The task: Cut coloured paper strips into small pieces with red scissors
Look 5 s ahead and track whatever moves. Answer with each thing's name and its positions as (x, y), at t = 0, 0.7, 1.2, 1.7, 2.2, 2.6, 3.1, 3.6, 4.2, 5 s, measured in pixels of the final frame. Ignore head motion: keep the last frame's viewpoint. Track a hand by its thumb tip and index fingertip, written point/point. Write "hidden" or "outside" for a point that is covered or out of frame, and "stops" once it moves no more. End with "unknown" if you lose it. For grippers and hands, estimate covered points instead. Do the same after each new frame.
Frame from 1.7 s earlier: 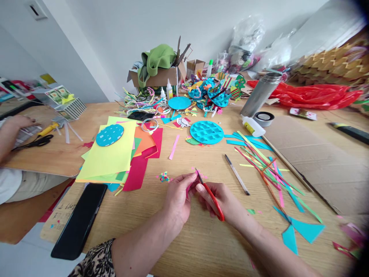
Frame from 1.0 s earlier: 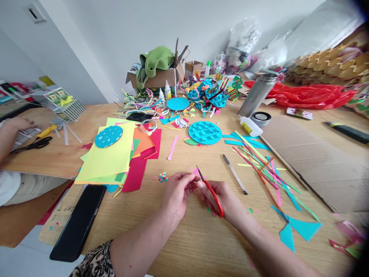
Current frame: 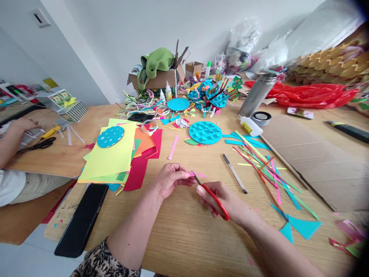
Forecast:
small pink paper strip: (191, 175) (190, 176) (190, 177) (190, 177) (190, 177) (190, 176) (190, 170) (191, 175) (192, 180) (189, 183)
left hand: (191, 175)/(188, 175) (192, 176)/(188, 177) (191, 177)/(187, 177) (192, 177)/(188, 177) (191, 177)/(187, 177) (191, 176)/(188, 176) (192, 171)/(192, 172) (194, 171)/(193, 173) (196, 173)/(194, 176) (196, 172)/(195, 175)

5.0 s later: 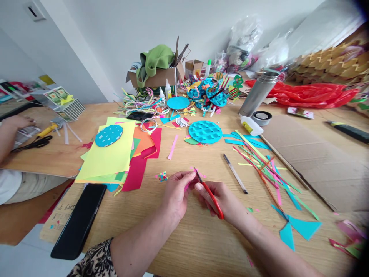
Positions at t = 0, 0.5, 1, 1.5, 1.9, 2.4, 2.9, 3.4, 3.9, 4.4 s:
small pink paper strip: (190, 183) (190, 182) (191, 172) (191, 177) (191, 178) (191, 178) (191, 177) (191, 175) (189, 173) (191, 180)
left hand: (197, 173)/(196, 175) (197, 173)/(195, 175) (193, 172)/(190, 175) (192, 178)/(190, 178) (192, 178)/(189, 178) (192, 179)/(189, 178) (191, 178)/(191, 177) (190, 176)/(190, 177) (194, 171)/(192, 172) (196, 174)/(194, 176)
right hand: (194, 185)/(205, 202) (196, 182)/(205, 201) (197, 183)/(204, 203) (195, 191)/(204, 207) (194, 193)/(205, 207) (192, 196)/(206, 207) (192, 194)/(208, 207) (192, 192)/(211, 205) (197, 182)/(203, 200) (194, 185)/(205, 202)

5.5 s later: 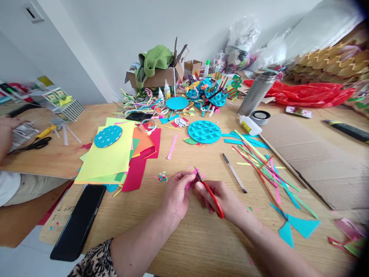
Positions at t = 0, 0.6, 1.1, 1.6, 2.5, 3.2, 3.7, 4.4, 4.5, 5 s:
small pink paper strip: (190, 182) (192, 181) (192, 175) (190, 175) (189, 177) (189, 174) (190, 175) (193, 174) (193, 174) (194, 177)
right hand: (195, 184)/(203, 201) (194, 182)/(204, 201) (194, 182)/(205, 199) (194, 185)/(202, 205) (191, 193)/(204, 207) (192, 188)/(206, 205) (192, 186)/(207, 203) stops

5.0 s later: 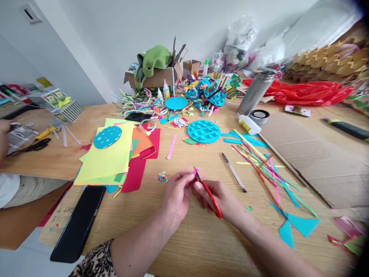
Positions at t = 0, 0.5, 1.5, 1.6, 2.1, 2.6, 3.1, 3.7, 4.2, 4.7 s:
small pink paper strip: (193, 177) (193, 178) (191, 171) (190, 173) (190, 176) (190, 177) (190, 175) (191, 171) (192, 170) (194, 174)
right hand: (193, 184)/(204, 202) (192, 184)/(204, 201) (194, 185)/(202, 202) (193, 185)/(202, 204) (192, 190)/(203, 205) (191, 192)/(205, 206) (191, 192)/(208, 206) (193, 184)/(205, 202) (195, 182)/(201, 200) (193, 184)/(203, 201)

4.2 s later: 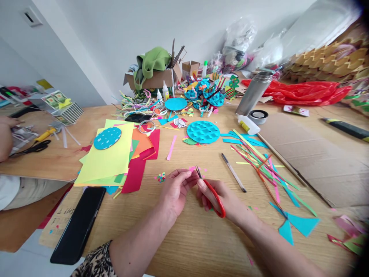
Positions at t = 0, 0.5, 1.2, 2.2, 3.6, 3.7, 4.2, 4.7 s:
red scissors: (211, 190) (209, 192) (208, 192) (210, 190) (208, 197) (208, 197) (209, 195) (209, 193)
small pink paper strip: (192, 170) (194, 175) (194, 176) (192, 171) (189, 178) stops
left hand: (193, 173)/(190, 173) (194, 175)/(192, 176) (195, 176)/(192, 176) (194, 172)/(192, 173) (190, 180)/(192, 181) (190, 180)/(192, 181) (189, 174)/(192, 177) (191, 175)/(189, 175)
right hand: (195, 182)/(201, 200) (193, 184)/(202, 201) (192, 184)/(203, 201) (194, 181)/(203, 200) (192, 191)/(202, 208) (192, 191)/(202, 208) (192, 188)/(204, 205) (192, 187)/(205, 204)

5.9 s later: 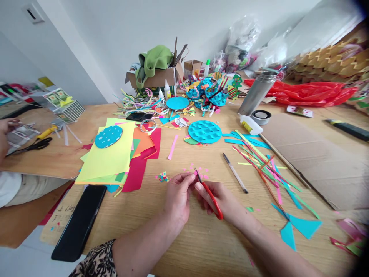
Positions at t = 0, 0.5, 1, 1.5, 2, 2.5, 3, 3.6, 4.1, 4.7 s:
right hand: (193, 184)/(203, 201) (194, 184)/(202, 202) (194, 184)/(203, 201) (194, 183)/(205, 200) (197, 180)/(204, 199) (194, 189)/(203, 206) (193, 191)/(204, 206) (192, 193)/(207, 205) (191, 194)/(210, 205) (196, 182)/(204, 200)

